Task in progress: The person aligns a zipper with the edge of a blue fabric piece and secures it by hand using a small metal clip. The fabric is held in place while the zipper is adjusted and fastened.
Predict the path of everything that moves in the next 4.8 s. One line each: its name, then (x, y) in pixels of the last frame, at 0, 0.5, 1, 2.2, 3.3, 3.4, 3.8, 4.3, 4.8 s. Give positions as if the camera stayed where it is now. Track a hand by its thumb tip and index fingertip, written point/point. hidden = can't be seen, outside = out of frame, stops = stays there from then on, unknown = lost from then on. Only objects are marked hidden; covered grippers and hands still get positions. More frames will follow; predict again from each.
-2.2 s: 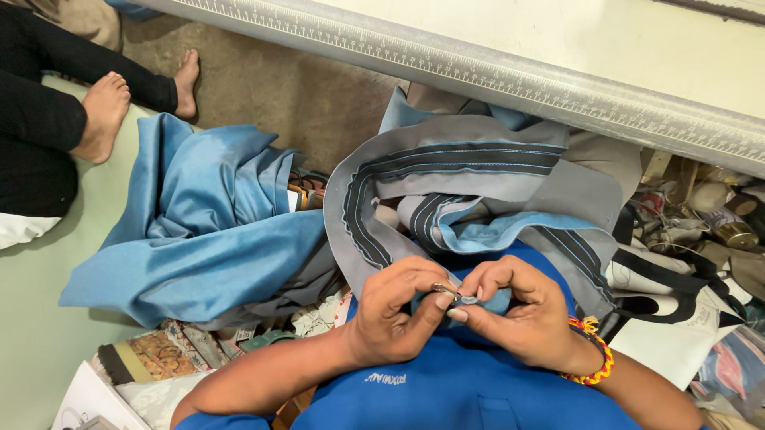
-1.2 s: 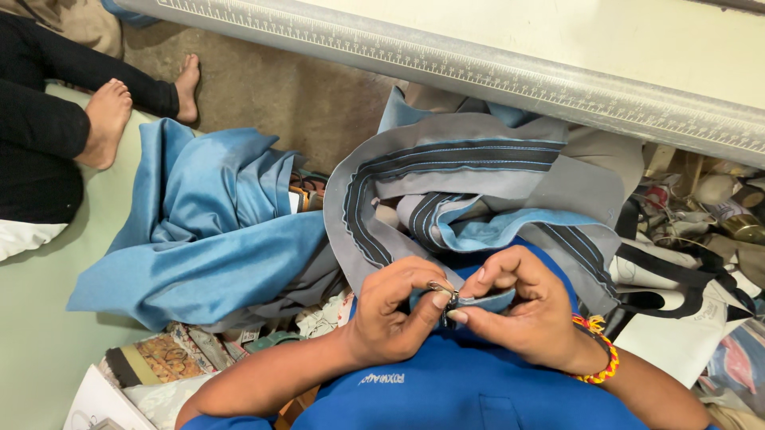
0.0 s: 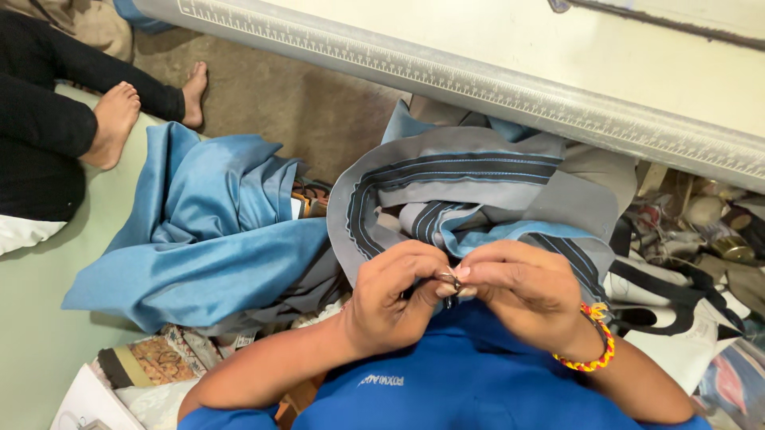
small metal zipper slider: (454, 279) (458, 256) (460, 272) (448, 255) (467, 301) (468, 301) (468, 312) (469, 314) (473, 307)
left hand: (451, 282)/(446, 274) (448, 272)/(441, 258) (450, 289)/(452, 264) (446, 271)/(453, 256) (453, 309)/(450, 299) (453, 310)/(452, 301) (449, 323)/(440, 310) (450, 325)/(442, 311) (456, 311)/(449, 298)
right hand: (470, 288)/(464, 272) (469, 269)/(474, 247) (478, 289)/(477, 252) (470, 270)/(470, 246) (477, 314)/(479, 282) (471, 318)/(474, 281) (472, 317)/(474, 300) (475, 319)/(473, 303) (482, 308)/(481, 298)

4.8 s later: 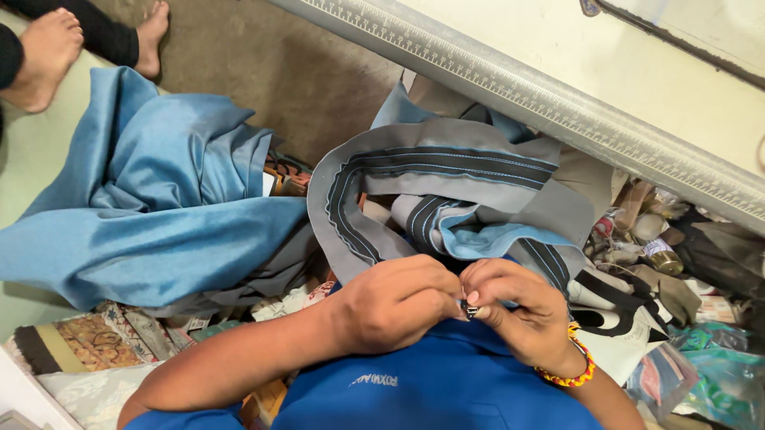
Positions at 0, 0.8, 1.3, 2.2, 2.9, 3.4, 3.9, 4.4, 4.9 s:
blue and gray fabric strip with zipper: (449, 227) (450, 224) (453, 221) (482, 209) (450, 212) (446, 209) (445, 210) stops
small metal zipper slider: (469, 311) (467, 291) (444, 272) (440, 262) (449, 290) (460, 285) (458, 290) (457, 283) (452, 271)
left hand: (452, 315)/(449, 302) (451, 298)/(459, 279) (430, 281)/(433, 265) (437, 265)/(443, 251) (431, 293)/(441, 277) (443, 288)/(451, 274) (441, 294)/(449, 280) (439, 287)/(452, 272) (435, 276)/(447, 258)
right hand: (474, 312)/(474, 302) (479, 292)/(475, 280) (473, 296)/(480, 280) (466, 316)/(467, 299) (473, 314)/(474, 297) (474, 316)/(473, 301) (474, 322)/(479, 310) (478, 334)/(489, 303) (483, 310)/(483, 300)

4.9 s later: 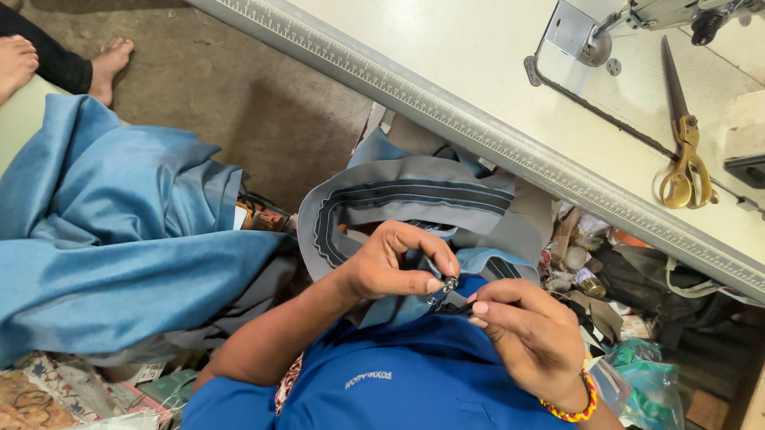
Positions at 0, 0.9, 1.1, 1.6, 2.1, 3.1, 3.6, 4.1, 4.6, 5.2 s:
blue and gray fabric strip with zipper: (438, 231) (444, 234) (447, 235) (451, 244) (445, 240) (437, 239) (440, 237) stops
small metal zipper slider: (449, 284) (440, 293) (437, 293) (430, 295) (438, 301) (443, 308) (448, 307) (454, 316) stops
left hand: (435, 290)/(444, 274) (423, 297)/(433, 283) (422, 298)/(430, 285) (413, 300)/(422, 286) (420, 302)/(433, 287) (424, 307)/(441, 297) (429, 306)/(446, 296) (430, 314)/(453, 308) (429, 311)/(448, 304) (430, 319)/(440, 309)
right hand: (479, 317)/(482, 305) (472, 319)/(486, 296) (469, 317)/(468, 307) (451, 329)/(474, 292) (458, 326)/(478, 282) (463, 323)/(481, 279) (463, 325)/(481, 291) (462, 332)/(482, 298) (463, 332)/(488, 310) (462, 330)/(468, 317)

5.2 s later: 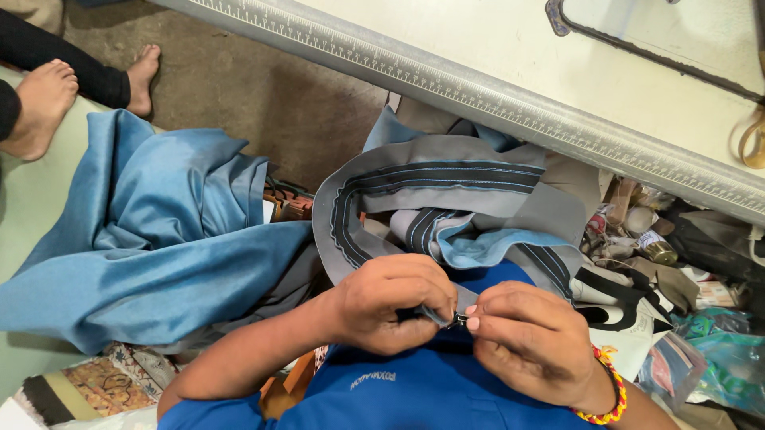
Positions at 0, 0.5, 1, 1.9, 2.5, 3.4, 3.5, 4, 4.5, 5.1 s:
blue and gray fabric strip with zipper: (449, 234) (448, 235) (447, 235) (447, 234) (447, 234) (452, 233) (453, 233) (464, 235) stops
small metal zipper slider: (460, 319) (460, 327) (462, 320) (464, 321) (467, 337) (461, 347) (462, 340) (474, 336) (477, 341) (465, 314)
left hand: (436, 324)/(442, 315) (439, 334)/(446, 322) (450, 331)/(452, 314) (448, 334)/(445, 315) (451, 347)/(456, 325) (450, 343)/(460, 325) (453, 334)/(463, 323) (464, 331)/(476, 321) (470, 331)/(475, 322) (456, 310)/(464, 303)
right hand: (474, 333)/(476, 322) (481, 334)/(472, 321) (481, 332)/(474, 317) (468, 334)/(468, 315) (474, 335)/(475, 325) (478, 345)/(473, 331) (481, 341)/(476, 325) (494, 324)/(492, 306) (499, 317)/(487, 309) (491, 307)/(479, 298)

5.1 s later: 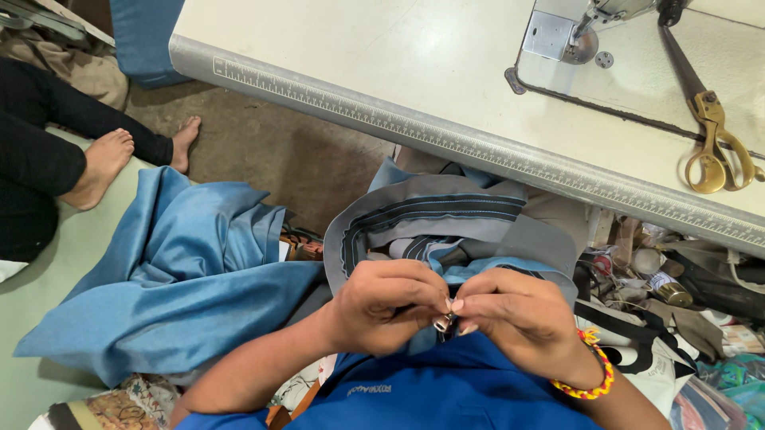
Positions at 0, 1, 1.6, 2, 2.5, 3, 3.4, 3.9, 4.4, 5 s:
small metal zipper slider: (446, 320) (440, 315) (449, 324) (449, 311) (458, 307) (461, 296) (461, 298) (456, 305) (446, 294) (452, 329)
left hand: (438, 316)/(442, 306) (428, 315)/(436, 306) (435, 317)/(445, 316) (439, 318)/(440, 306) (441, 315)/(446, 307) (450, 303)/(448, 291) (451, 311)/(451, 297) (449, 312)/(449, 299) (438, 300)/(435, 288) (449, 322)/(452, 317)
right hand: (471, 316)/(458, 306) (473, 321)/(471, 299) (463, 320)/(462, 307) (464, 330)/(464, 304) (474, 319)/(473, 299) (480, 314)/(483, 284) (482, 315)/(508, 273) (480, 313)/(508, 279) (469, 304)/(508, 294) (469, 328)/(466, 307)

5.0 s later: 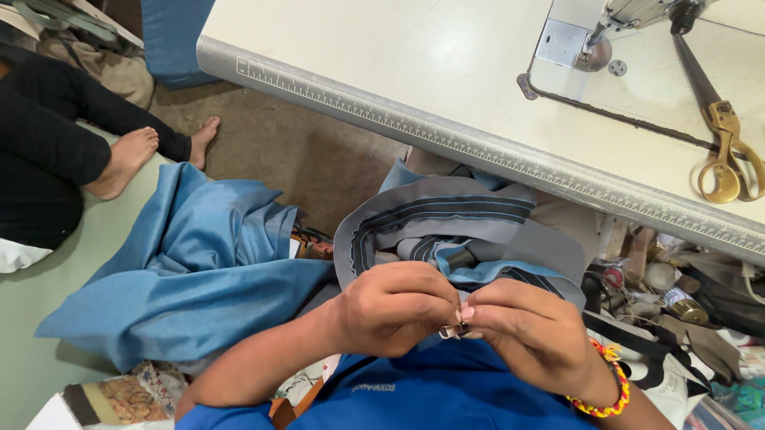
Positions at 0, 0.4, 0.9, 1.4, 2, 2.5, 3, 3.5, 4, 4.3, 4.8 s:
blue and gray fabric strip with zipper: (452, 253) (455, 251) (454, 248) (464, 229) (462, 236) (466, 229) (457, 258) (424, 246) (422, 245) (423, 253) (441, 256)
small metal zipper slider: (454, 330) (461, 322) (461, 308) (468, 272) (459, 291) (464, 272) (460, 214) (448, 193) (435, 200) (421, 206) (439, 211)
left hand: (451, 323)/(454, 317) (441, 303)/(455, 312) (447, 289)/(459, 295) (458, 275)/(458, 259) (445, 294)/(445, 286) (453, 285)/(452, 260) (441, 231)/(457, 200) (433, 208)/(439, 182) (425, 218)/(426, 199) (435, 214)/(432, 196) (447, 224)/(439, 202)
right hand: (472, 330)/(468, 310) (475, 319)/(478, 303) (483, 295)/(482, 287) (476, 277)/(484, 252) (471, 292)/(492, 291) (471, 270)/(485, 265) (489, 206)/(504, 174) (434, 241)/(472, 196) (444, 223)/(454, 199) (429, 239)/(447, 212) (452, 219)/(449, 211)

